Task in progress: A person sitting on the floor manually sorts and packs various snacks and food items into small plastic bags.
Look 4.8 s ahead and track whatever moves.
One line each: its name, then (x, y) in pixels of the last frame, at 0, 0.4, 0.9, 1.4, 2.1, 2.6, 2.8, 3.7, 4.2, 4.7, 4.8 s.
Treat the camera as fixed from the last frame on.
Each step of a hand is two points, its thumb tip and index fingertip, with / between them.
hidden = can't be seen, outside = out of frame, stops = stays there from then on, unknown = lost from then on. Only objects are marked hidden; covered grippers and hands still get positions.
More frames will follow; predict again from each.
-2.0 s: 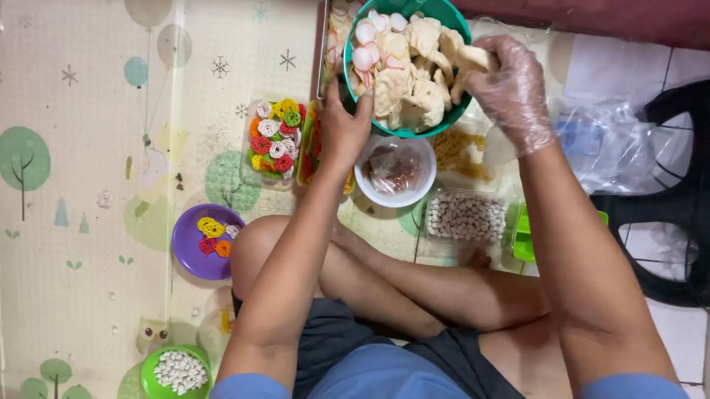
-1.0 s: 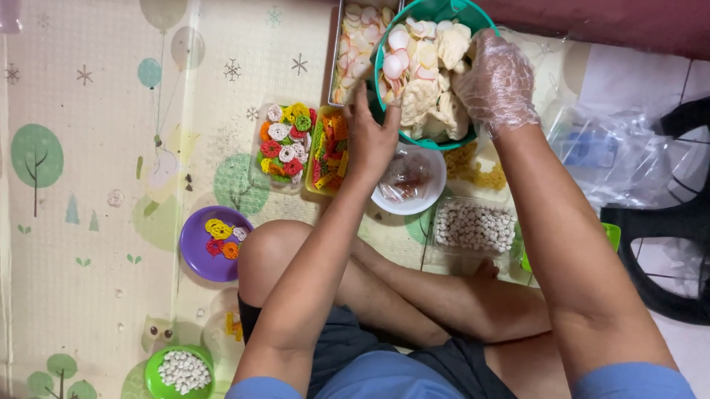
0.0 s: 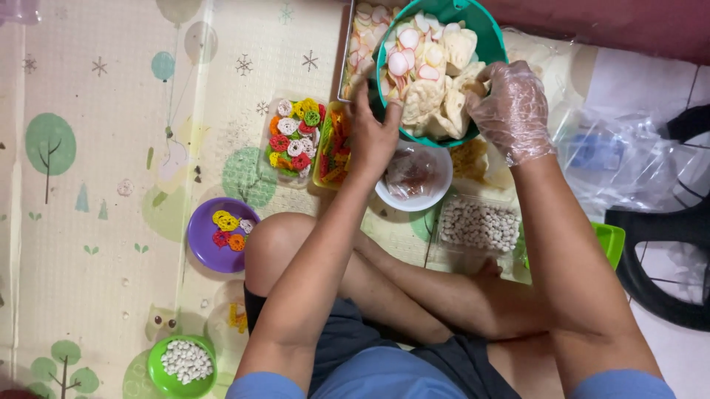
teal bowl of crackers: (442, 70) (436, 67) (298, 110) outside outside outside stops
purple bowl: (222, 235) (222, 235) (222, 235) (222, 235) (222, 235) (222, 235) (222, 235) (246, 146) (285, 116) (212, 134) (192, 170)
bunch of colourful flower crackers: (230, 231) (230, 231) (230, 231) (230, 231) (230, 231) (230, 231) (230, 231) (247, 150) (302, 131) hidden hidden
large beige cracker: (475, 80) (517, 60) (513, 83) stops
left hand: (398, 105)/(368, 75) (385, 104)/(356, 89) (228, 162)/(234, 148) outside outside outside (168, 315)/(163, 320) (209, 159)/(210, 158) (269, 119)/(259, 86) (176, 143)/(167, 120) (154, 181)/(149, 163)
right hand: (474, 93)/(486, 85) (545, 57)/(553, 42) (541, 90)/(544, 82) (533, 131)/(534, 124) (530, 154)/(530, 147) (519, 200)/(524, 190) (521, 210)/(526, 199) (515, 207)/(517, 199) (515, 207)/(516, 198) (515, 201)/(517, 192) (513, 200)/(517, 192)

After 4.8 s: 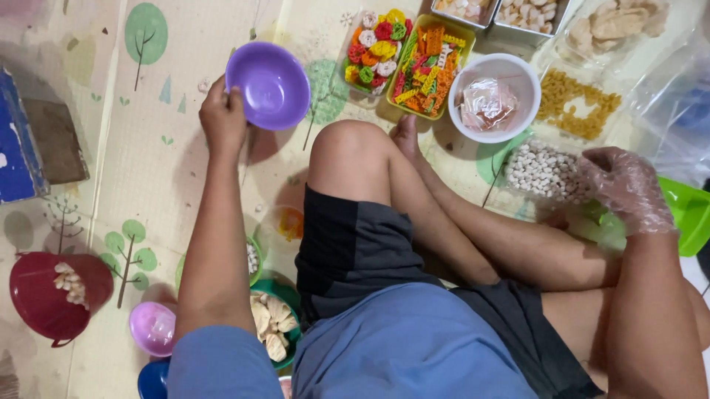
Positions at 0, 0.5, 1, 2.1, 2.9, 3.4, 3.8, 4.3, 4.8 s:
purple bowl: (267, 86) (238, 143) (238, 143) (238, 143) (238, 143) (200, 170) (190, 172) (209, 184) (209, 184)
small clear plastic cup: (285, 224) (285, 224) (268, 178) (408, 33) (226, 147) (199, 174) (187, 174) (207, 185) (207, 185)
bunch of orange and yellow stick crackers: (290, 223) (290, 223) (276, 177) hidden hidden hidden hidden hidden hidden
left hand: (233, 93)/(231, 77) (240, 204)/(239, 208) (245, 179)/(243, 176) (411, 43)/(415, 2) (211, 146)/(183, 152) (185, 193)/(189, 194) (161, 177)/(149, 188) (432, 109)/(432, 104) (481, 153)/(471, 150)
right hand: (587, 167)/(592, 161) (590, 171)/(596, 164) (586, 174)/(591, 166) (584, 171)/(587, 167) (579, 173)/(583, 168) (579, 170)/(585, 168) (586, 167)/(591, 163) (675, 164)/(679, 165) outside

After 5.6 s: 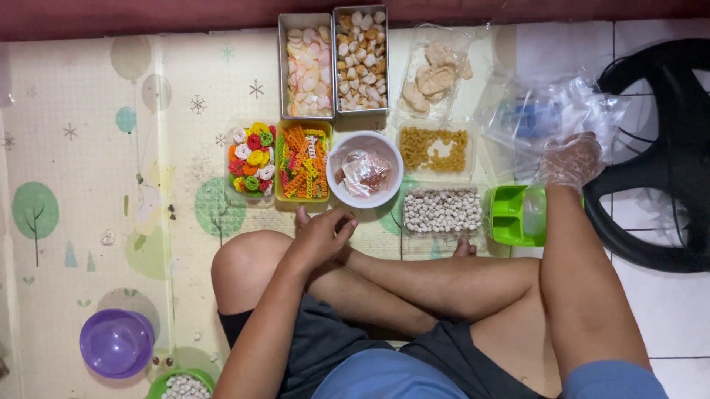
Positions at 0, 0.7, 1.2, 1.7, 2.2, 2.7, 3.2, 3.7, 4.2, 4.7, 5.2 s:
small clear plastic bag: hidden (602, 131) (426, 211) (374, 257) (395, 265) (400, 274) (403, 283) (406, 280) (410, 267) (416, 266) (387, 266)
left hand: (353, 222)/(349, 226) (365, 230)/(361, 214) (362, 235)/(369, 236) (397, 284)/(398, 297) (410, 296)/(396, 307) (410, 289)/(397, 306) (414, 296)/(394, 299) (415, 308)/(397, 305) (410, 305)/(402, 306) (406, 315)/(393, 321) (364, 262)/(408, 235)
right hand: (557, 141)/(569, 142) (590, 163)/(610, 145) (460, 225)/(485, 200) (396, 296)/(400, 269) (410, 294)/(407, 278) (416, 289)/(410, 281) (424, 296)/(410, 289) (416, 300)/(412, 280) (408, 284)/(414, 266) (444, 266)/(432, 255) (420, 302)/(400, 290)

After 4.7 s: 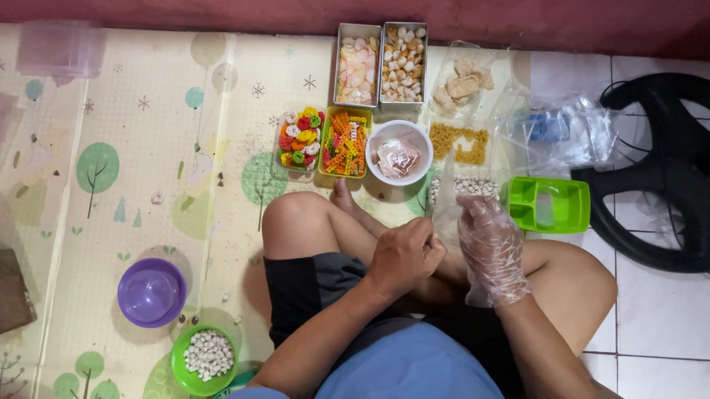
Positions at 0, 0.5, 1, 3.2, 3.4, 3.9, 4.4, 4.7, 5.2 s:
small clear plastic bag: (446, 205) (422, 205) (405, 197) (410, 213) (429, 206) (400, 211) (369, 193) (291, 139) (281, 135)
left hand: (437, 240)/(426, 244) (407, 192)/(436, 192) (396, 191)/(405, 179) (403, 192)/(382, 200) (443, 248)/(396, 180) (441, 237)/(448, 211) (420, 214)/(397, 168) (328, 158)/(249, 122) (313, 149)/(241, 127)
right hand: (466, 213)/(458, 201) (447, 237)/(433, 219) (440, 231)/(450, 229) (423, 249)/(413, 207) (434, 233)/(435, 190) (416, 219)/(412, 196) (415, 218)/(408, 204) (401, 158)/(395, 142) (351, 183)/(353, 163)

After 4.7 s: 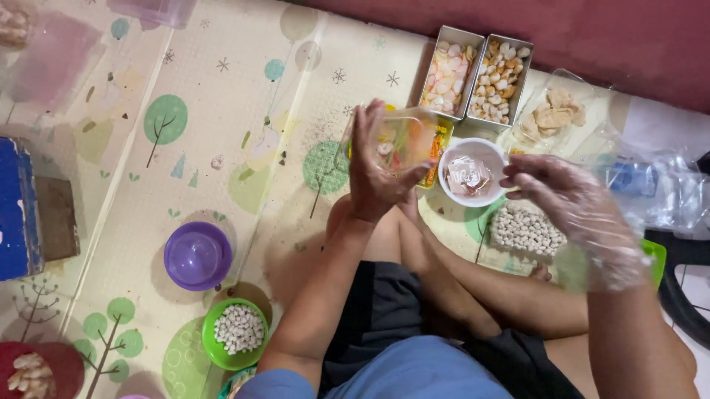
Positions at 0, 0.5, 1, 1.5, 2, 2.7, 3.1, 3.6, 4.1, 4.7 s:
small clear plastic bag: (405, 139) (380, 125) (386, 124) (390, 124) (394, 129) (410, 143) (386, 129) (380, 126) (385, 129) (345, 125)
red stick cracker: hidden hidden hidden hidden hidden hidden hidden hidden (425, 110) (380, 126)
left hand: (436, 166)/(367, 111) (410, 147)/(340, 107) (415, 145)/(354, 104) (417, 145)/(357, 102) (421, 154)/(362, 103) (430, 168)/(386, 110) (413, 148)/(351, 103) (410, 148)/(347, 102) (411, 151)/(351, 104) (378, 132)/(308, 115)
right hand: (519, 185)/(512, 163) (418, 181)/(424, 159) (415, 174)/(422, 162) (423, 172)/(416, 149) (425, 160)/(423, 152) (436, 142)/(423, 126) (440, 129)/(438, 119) (401, 162)/(412, 156) (440, 116)/(438, 107) (406, 136)/(404, 127)

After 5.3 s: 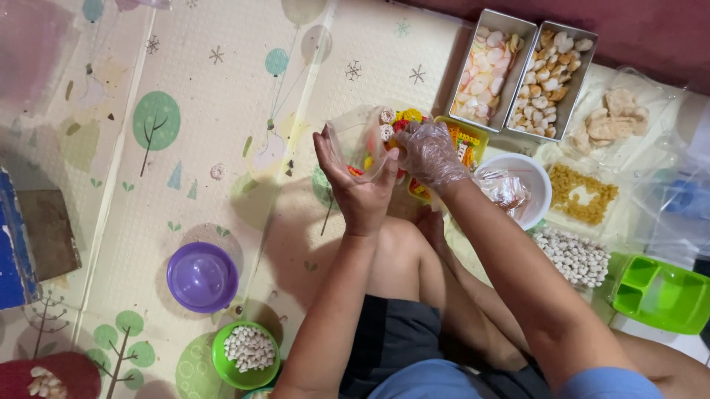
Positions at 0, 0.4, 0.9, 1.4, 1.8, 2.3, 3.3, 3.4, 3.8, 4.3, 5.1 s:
small clear plastic bag: (358, 144) (359, 139) (386, 149) (408, 192) (439, 212) (500, 301) (419, 223) (413, 215) (434, 100) (415, 63) (446, 74)
yellow stick cracker: hidden hidden hidden hidden hidden hidden hidden hidden hidden (416, 91) (428, 81)
red stick cracker: (355, 171) (356, 167) hidden hidden hidden hidden hidden hidden hidden (411, 79) (433, 73)
orange flower cracker: hidden hidden (443, 121) (438, 178) (434, 232) hidden hidden hidden hidden (415, 106) (433, 98)
left hand: (399, 153)/(315, 137) (401, 150)/(320, 132) (424, 169)/(342, 130) (442, 216)/(365, 161) (475, 253)/(393, 169) (546, 368)/(436, 232) (458, 256)/(370, 179) (453, 248)/(365, 169) (480, 145)/(379, 51) (464, 104)/(362, 23) (478, 101)/(394, 19)
right hand: (400, 158)/(397, 141) (393, 162)/(392, 146) (436, 130)/(441, 108) (535, 225)/(540, 206) (586, 297)/(584, 283) (607, 340)/(604, 323) (533, 273)/(534, 261) (532, 271)/(533, 259) (544, 253)/(549, 240) (456, 116)/(463, 83) (440, 103)/(448, 86)

